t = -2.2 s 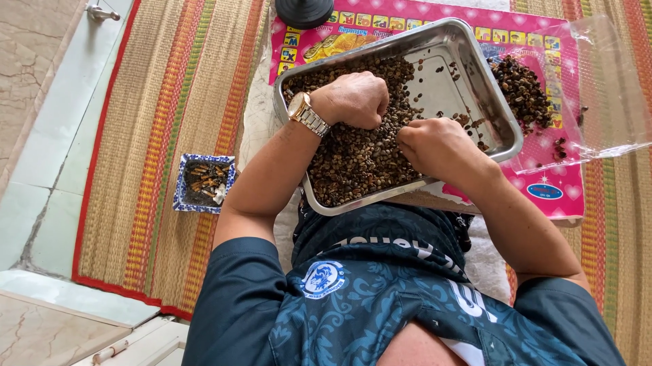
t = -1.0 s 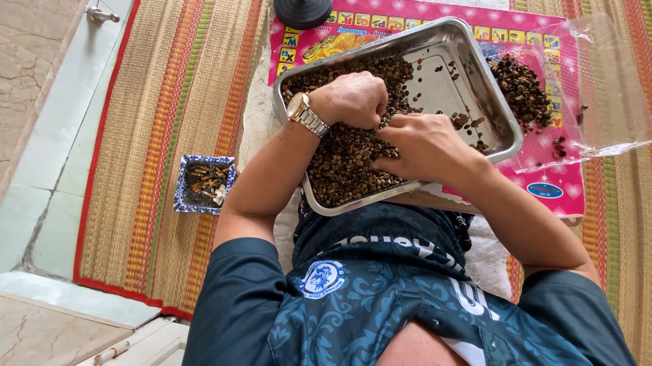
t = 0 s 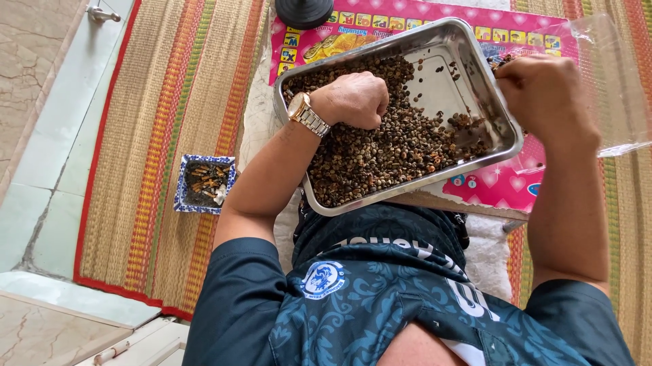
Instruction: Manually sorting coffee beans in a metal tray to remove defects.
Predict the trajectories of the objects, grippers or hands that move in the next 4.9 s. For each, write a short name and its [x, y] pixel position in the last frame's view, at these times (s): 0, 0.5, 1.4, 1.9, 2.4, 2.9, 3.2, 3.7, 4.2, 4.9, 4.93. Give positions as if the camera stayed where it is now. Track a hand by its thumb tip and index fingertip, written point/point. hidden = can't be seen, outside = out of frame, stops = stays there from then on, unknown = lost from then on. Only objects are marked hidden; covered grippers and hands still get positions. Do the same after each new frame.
dark coffee bean: [496, 73] [532, 74] hidden hidden hidden hidden hidden hidden hidden hidden hidden
dark coffee bean: hidden hidden [380, 141] [528, 83] hidden hidden hidden hidden hidden hidden hidden
dark coffee bean: hidden hidden hidden hidden hidden [398, 139] [405, 129] [538, 76] hidden hidden hidden
right hand: [505, 76]/[498, 75] [539, 79]/[538, 76] [387, 142]/[391, 148] [540, 82]/[535, 86] [432, 137]/[442, 118] [406, 145]/[410, 147] [410, 132]/[414, 133] [547, 75]/[546, 70] [519, 86]/[524, 71] [422, 149]/[421, 152] [419, 147]/[420, 151]

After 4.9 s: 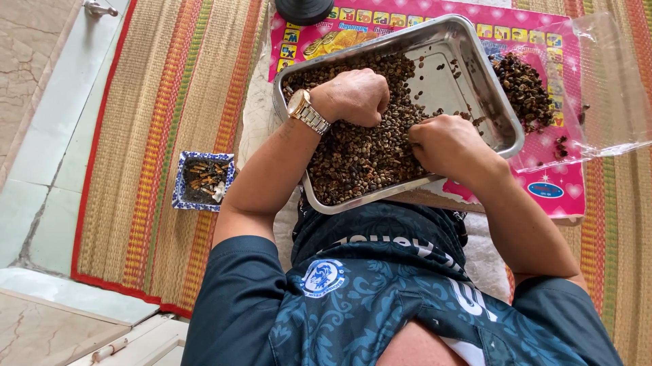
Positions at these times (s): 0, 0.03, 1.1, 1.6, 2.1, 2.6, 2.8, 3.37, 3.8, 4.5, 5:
dark coffee bean: [412, 142] [408, 141] [542, 83] hidden hidden hidden hidden hidden hidden hidden hidden
dark coffee bean: hidden hidden hidden hidden [380, 151] [422, 122] [421, 122] [381, 143] [431, 111] hidden hidden
right hand: [423, 146]/[422, 149] [420, 145]/[421, 148] [554, 84]/[550, 81] [417, 145]/[423, 124] [389, 156]/[392, 153] [427, 121]/[425, 124] [421, 127]/[425, 126] [387, 147]/[389, 144] [434, 114]/[433, 113] [550, 79]/[550, 68] [406, 135]/[420, 119]

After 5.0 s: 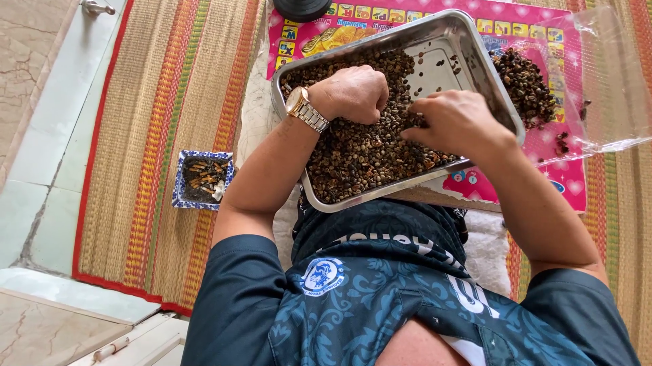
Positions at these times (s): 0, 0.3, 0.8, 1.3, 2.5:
dark coffee bean: hidden [391, 128] [422, 115] [545, 74] hidden
right hand: [406, 133]/[420, 116] [396, 132]/[402, 132] [427, 117]/[421, 120] [553, 72]/[547, 74] [396, 139]/[397, 135]

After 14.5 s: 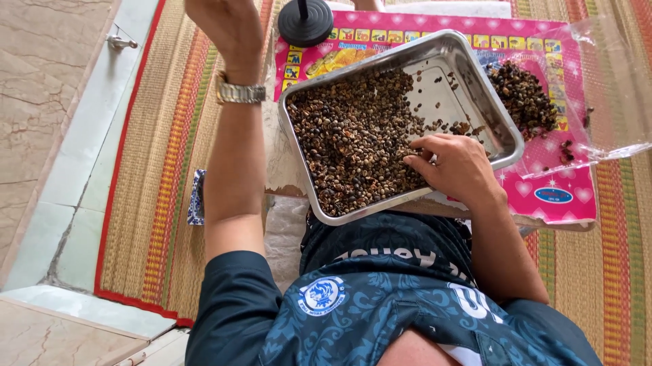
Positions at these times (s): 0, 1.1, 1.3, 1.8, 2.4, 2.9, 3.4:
right hand: [410, 159]/[410, 146] [410, 157]/[408, 146] [410, 158]/[409, 147] [421, 143]/[422, 133] [425, 92]/[421, 80] [427, 93]/[430, 88] [482, 79]/[475, 76]

